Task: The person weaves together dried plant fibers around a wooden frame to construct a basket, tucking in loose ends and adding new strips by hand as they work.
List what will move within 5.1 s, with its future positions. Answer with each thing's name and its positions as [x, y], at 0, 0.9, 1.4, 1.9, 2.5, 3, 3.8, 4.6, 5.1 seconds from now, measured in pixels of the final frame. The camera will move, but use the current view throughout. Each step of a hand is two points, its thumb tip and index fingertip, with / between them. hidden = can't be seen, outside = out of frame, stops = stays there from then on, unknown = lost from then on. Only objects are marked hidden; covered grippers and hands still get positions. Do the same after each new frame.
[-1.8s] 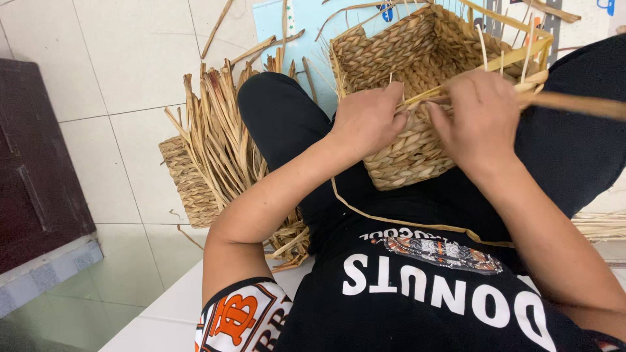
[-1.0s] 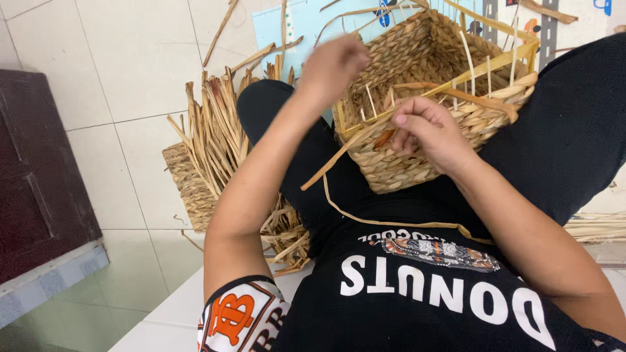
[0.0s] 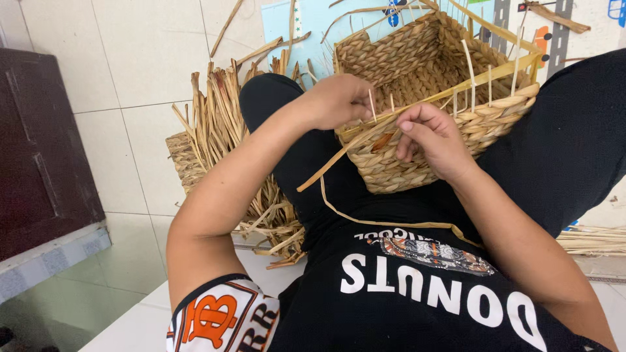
woven basket with frame: [432, 96] [438, 95] [440, 97] [438, 98] [437, 90] [434, 91] [421, 94] [415, 98] [420, 94]
long pale fiber strip: [364, 222] [365, 225] [366, 224] [370, 222] [373, 215] [388, 222] [435, 182] [253, 182] [281, 162]
orange-brown fiber strip: [335, 158] [357, 175] [357, 173] [361, 167] [363, 158] [423, 158] [378, 183] [378, 184] [376, 192]
left hand: [367, 113]/[367, 111] [373, 120]/[372, 115] [369, 113]/[369, 103] [384, 93]/[383, 85] [383, 68]/[392, 49] [376, 79]/[372, 77] [381, 117]/[377, 110] [366, 127]/[358, 97] [387, 116]/[384, 107]
right hand: [406, 122]/[403, 123] [404, 126]/[405, 123] [406, 123]/[402, 115] [408, 120]/[404, 110] [417, 122]/[407, 100] [398, 112]/[391, 104] [399, 107]/[392, 103] [384, 115]/[379, 108] [396, 111]/[397, 103]

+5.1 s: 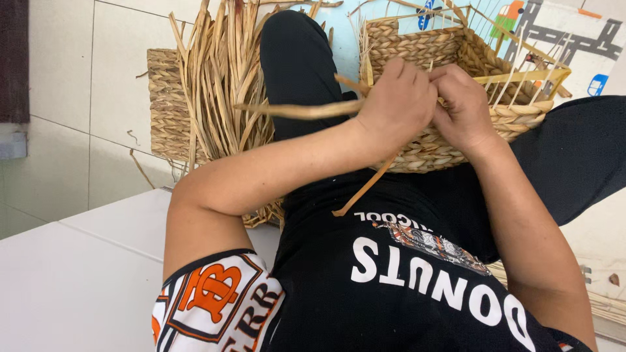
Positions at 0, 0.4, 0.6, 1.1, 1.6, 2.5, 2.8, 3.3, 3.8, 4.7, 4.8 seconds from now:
woven basket with frame: [455, 88] [451, 89] [453, 88] [451, 88] [453, 89] [468, 89] [471, 89] stops
long pale fiber strip: [298, 111] [385, 123] [308, 157] [367, 122] [358, 156] [389, 136] [314, 165] [397, 96] [326, 79] [357, 132] [357, 128]
orange-brown fiber strip: [377, 176] [376, 169] [376, 168] [341, 106] [398, 111] [319, 120] [352, 112] [391, 92] [385, 101] [361, 161] [361, 160]
left hand: [414, 101]/[415, 91] [389, 118]/[395, 101] [389, 129]/[399, 98] [373, 85]/[380, 85] [405, 99]/[402, 97] [396, 107]/[393, 100] [409, 132]/[417, 108] [390, 94]/[380, 97] [380, 123]/[377, 111] [408, 98]/[405, 92] [408, 93]/[402, 91]
right hand: [423, 100]/[429, 91] [409, 88]/[417, 88] [415, 79]/[417, 79] [417, 82]/[428, 76] [419, 96]/[420, 88] [435, 77]/[437, 81] [430, 78]/[431, 75] [426, 85]/[436, 83] [408, 103]/[416, 96] [414, 105]/[419, 98] [415, 102]/[419, 95]

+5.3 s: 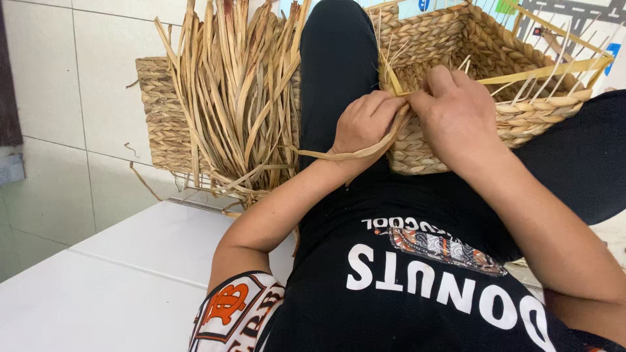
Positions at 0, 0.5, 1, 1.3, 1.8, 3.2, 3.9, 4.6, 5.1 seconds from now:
woven basket with frame: [481, 83] [478, 97] [480, 95] [477, 97] [479, 93] [485, 88] [479, 86] stops
long pale fiber strip: [352, 154] [351, 153] [352, 167] [350, 180] [354, 154] [342, 101] [484, 113] [465, 112] [450, 106]
orange-brown fiber strip: [350, 180] [350, 188] [357, 174] [362, 165] [372, 148] stops
left hand: [405, 113]/[403, 99] [409, 110]/[404, 107] [410, 126]/[415, 112] [403, 138]/[414, 127] [391, 106]/[390, 101] [377, 117]/[385, 105] [347, 94]/[345, 95] [308, 91]/[297, 41] [305, 87]/[306, 87]
right hand: [426, 110]/[414, 96] [455, 45]/[452, 40] [418, 103]/[410, 106] [417, 107]/[410, 107] [410, 100]/[410, 98] [400, 129]/[394, 100] [450, 118]/[446, 125] [482, 124]/[479, 128] [499, 112]/[501, 108]

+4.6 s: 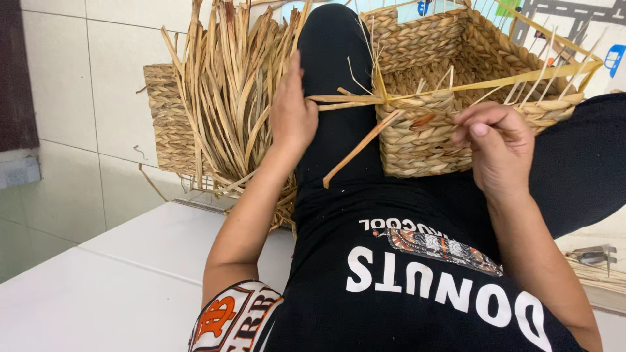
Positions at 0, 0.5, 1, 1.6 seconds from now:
long pale fiber strip: [460, 114] [445, 108] [339, 95] [309, 119]
orange-brown fiber strip: [360, 147] [360, 147] [360, 147] [363, 119]
left hand: [305, 95]/[293, 47] [302, 91]/[304, 91] [306, 92]/[304, 94] [376, 117]/[369, 110]
right hand: [477, 126]/[474, 130] [493, 114]/[495, 110] [429, 124]/[433, 115] [413, 98]/[399, 86]

